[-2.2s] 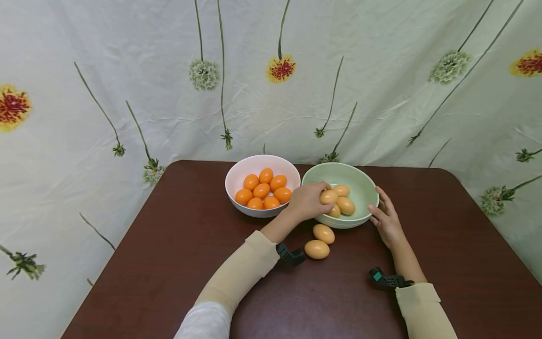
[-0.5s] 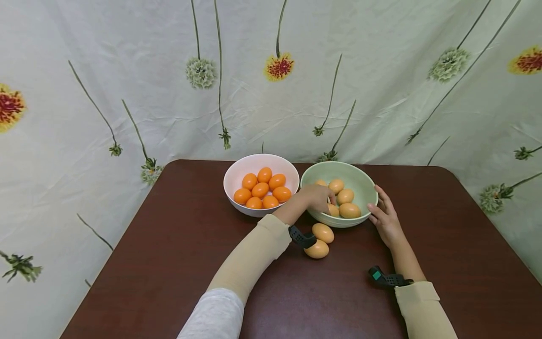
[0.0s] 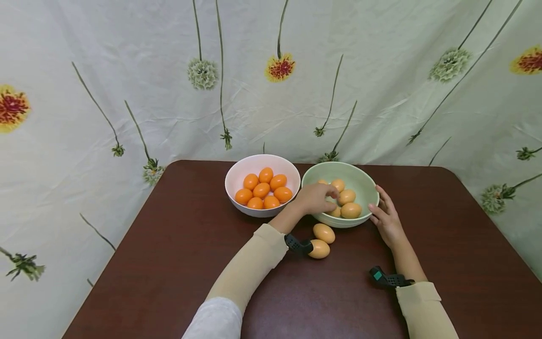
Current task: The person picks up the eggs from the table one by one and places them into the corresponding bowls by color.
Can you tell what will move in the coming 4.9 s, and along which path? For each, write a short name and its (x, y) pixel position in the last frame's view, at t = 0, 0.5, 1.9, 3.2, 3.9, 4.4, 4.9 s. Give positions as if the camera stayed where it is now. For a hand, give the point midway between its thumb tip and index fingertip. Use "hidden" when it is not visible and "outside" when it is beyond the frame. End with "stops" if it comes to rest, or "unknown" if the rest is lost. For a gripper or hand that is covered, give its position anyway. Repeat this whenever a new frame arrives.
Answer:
tan egg: (318, 249) (318, 249) (318, 249) (321, 257) (321, 258) (322, 251) (329, 230)
left hand: (326, 202) (320, 196) (306, 232) (315, 256) (315, 259) (315, 250) (322, 231)

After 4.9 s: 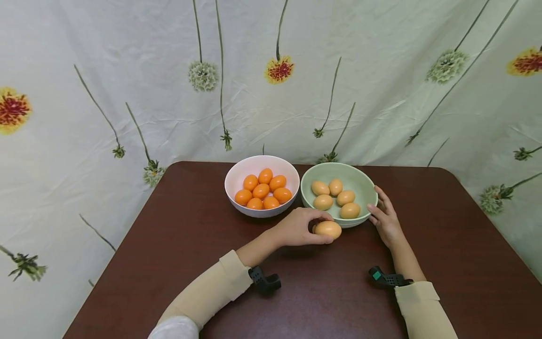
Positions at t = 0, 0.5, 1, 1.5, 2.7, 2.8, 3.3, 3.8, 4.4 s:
tan egg: (328, 230) (332, 213) (336, 204) (336, 204) (337, 212) (337, 211) (332, 209) stops
left hand: (321, 231) (326, 214) (329, 203) (330, 204) (326, 211) (327, 211) (330, 205) (324, 210) (320, 231)

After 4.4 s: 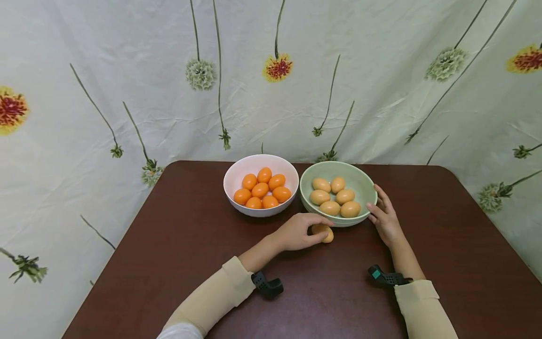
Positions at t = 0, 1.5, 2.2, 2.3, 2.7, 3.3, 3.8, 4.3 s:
tan egg: (324, 233) (324, 240) (331, 221) (331, 217) (332, 207) (338, 195) stops
left hand: (319, 231) (322, 241) (328, 224) (329, 219) (330, 208) (333, 194) stops

